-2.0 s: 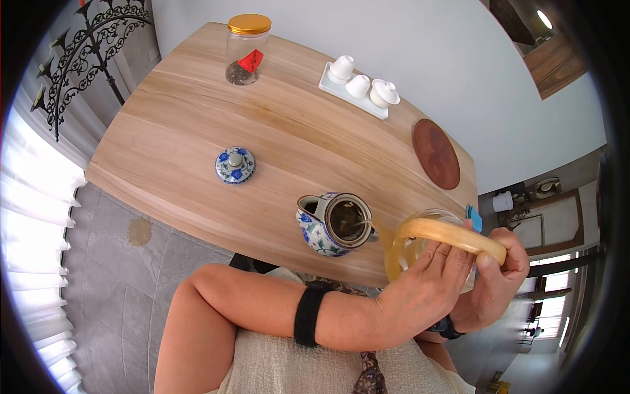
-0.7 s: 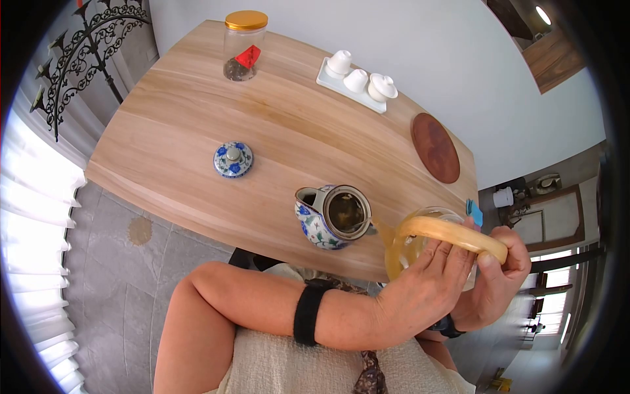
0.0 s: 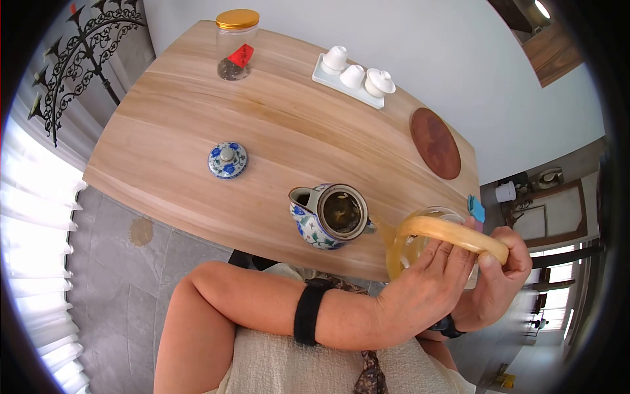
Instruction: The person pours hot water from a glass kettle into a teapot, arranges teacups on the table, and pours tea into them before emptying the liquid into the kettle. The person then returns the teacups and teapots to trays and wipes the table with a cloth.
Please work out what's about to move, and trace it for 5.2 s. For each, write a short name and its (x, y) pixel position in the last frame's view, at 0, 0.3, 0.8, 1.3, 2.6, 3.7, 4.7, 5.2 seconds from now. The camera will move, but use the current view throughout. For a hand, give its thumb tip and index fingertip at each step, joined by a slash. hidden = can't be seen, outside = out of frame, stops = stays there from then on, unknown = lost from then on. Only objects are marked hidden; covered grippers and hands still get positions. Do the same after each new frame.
glass kettle with bamboo handle: (426, 249) (425, 246) (422, 244) (420, 241) (413, 249) (412, 256) (463, 211) (461, 155)
left hand: (446, 283)/(470, 236) (444, 279)/(466, 231) (443, 277)/(464, 228) (442, 273)/(461, 225) (432, 270)/(447, 231) (424, 277)/(443, 245) (274, 207)/(286, 187) (247, 199)/(249, 196)
right hand: (482, 257)/(489, 250) (480, 252)/(488, 248) (478, 249)/(486, 244) (475, 243)/(484, 239) (459, 239)/(469, 241) (458, 249)/(467, 252) (512, 201)/(510, 215) (498, 140)/(498, 151)

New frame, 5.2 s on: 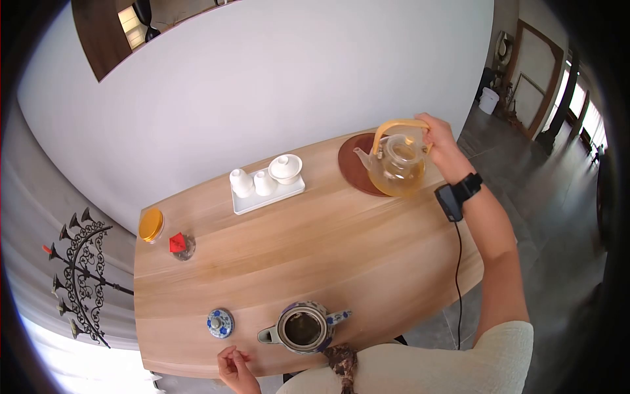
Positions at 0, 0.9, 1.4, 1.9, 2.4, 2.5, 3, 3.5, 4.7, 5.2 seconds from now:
glass kettle with bamboo handle: (397, 165) (376, 139) stops
blue floral porcelain teapot: (303, 327) (303, 327) (303, 327) (303, 327) (303, 327) (303, 327) (307, 325) (306, 326) (309, 326) (351, 314)
blue floral teapot lid: (219, 323) (219, 323) (219, 323) (221, 321) (223, 316) (239, 317) (302, 324) (303, 324) (318, 323) (364, 313)
left hand: (236, 351)/(238, 347) (242, 348)/(238, 344) (222, 346)/(216, 341) (221, 323)/(210, 318) (222, 320)/(213, 315) (237, 322)/(227, 315) (299, 332)/(294, 320) (307, 334)/(301, 319) (286, 344)/(273, 323) (319, 329)/(315, 308)
right hand: (417, 114)/(425, 125) (389, 99)/(393, 109) (395, 166)/(407, 167) (391, 290)/(402, 291) (349, 317)/(349, 307) (349, 318)/(347, 308) (348, 324)/(345, 307) (345, 323)/(342, 307) (339, 323)/(347, 322) (386, 313)/(393, 313)

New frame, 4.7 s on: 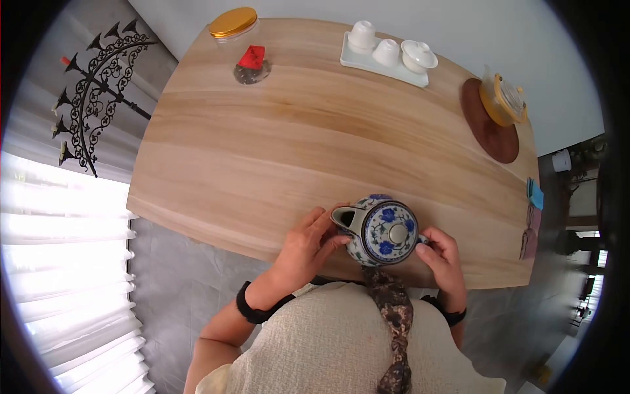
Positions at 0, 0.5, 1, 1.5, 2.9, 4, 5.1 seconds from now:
blue floral porcelain teapot: (381, 230) (434, 243) (484, 264) (482, 264) (459, 252) (460, 260) (442, 235)
blue floral teapot lid: (390, 232) (440, 248) (488, 276) (488, 276) (464, 256) (463, 262) (446, 235)
left hand: (347, 240)/(349, 206) (397, 242)/(408, 214) (439, 269)/(460, 242) (434, 271)/(458, 245) (424, 242)/(428, 237) (422, 246)/(422, 250) (410, 222)/(415, 220)
right hand: (415, 246)/(420, 248) (460, 262)/(461, 266) (506, 287)/(505, 285) (506, 285)/(504, 280) (483, 272)/(483, 276) (485, 281)/(485, 285) (466, 253)/(465, 253)

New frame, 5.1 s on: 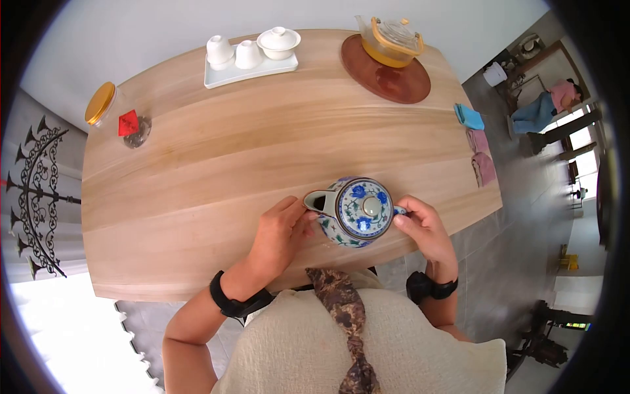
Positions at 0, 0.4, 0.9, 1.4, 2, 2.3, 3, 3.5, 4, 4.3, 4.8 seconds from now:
blue floral porcelain teapot: (355, 212) (357, 212) (357, 213) (362, 213) (381, 213) (382, 212) (380, 215) (376, 215) stops
blue floral teapot lid: (365, 208) (367, 209) (390, 211) stops
white gaiwan bowl: (280, 48) (280, 48) (280, 48) (280, 48) (272, 43) (275, 32) (304, 138) stops
white gaiwan lid: (279, 38) (279, 38) (279, 38) (279, 38) (273, 37) (277, 29) (306, 136) (303, 136) (275, 175) (288, 237) (291, 236)
left hand: (311, 214)/(316, 210) (307, 222)/(315, 202) (275, 216)/(268, 240) (254, 90)/(250, 70) (276, 57)/(268, 19) (276, 50)/(276, 18) (305, 166)/(320, 115) (311, 143)/(306, 117) (288, 174)/(272, 159) (299, 241)/(288, 229) (286, 198)/(275, 175)
right hand: (394, 218)/(395, 218) (398, 215)/(396, 213) (395, 194)/(393, 206) (403, 195)/(403, 218) (421, 203)/(421, 229) (419, 204)/(419, 229) (424, 204)/(417, 227) (422, 204)/(416, 226) stops

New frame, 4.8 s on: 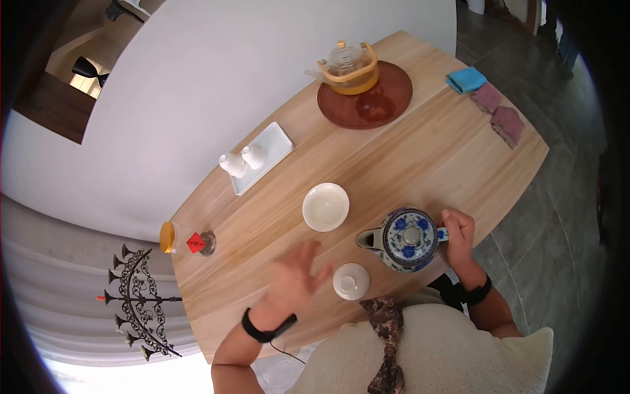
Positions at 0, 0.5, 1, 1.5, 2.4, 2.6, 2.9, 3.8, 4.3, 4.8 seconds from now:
small white teacup: (254, 156) (253, 153) (250, 147) (270, 219) (296, 234) stops
small white teacup: (230, 164) (230, 164) (230, 164) (230, 164) (230, 164) (230, 164) (228, 164) (232, 214) (271, 258) (276, 253)
left hand: (327, 259)/(314, 247) (250, 159)/(261, 143) (248, 155)/(248, 139) (281, 228)/(265, 210) (310, 249)/(288, 223) (286, 249)/(268, 207) (229, 179)/(221, 154) (242, 221)/(224, 209) (282, 270)/(263, 250) (286, 268)/(267, 245)

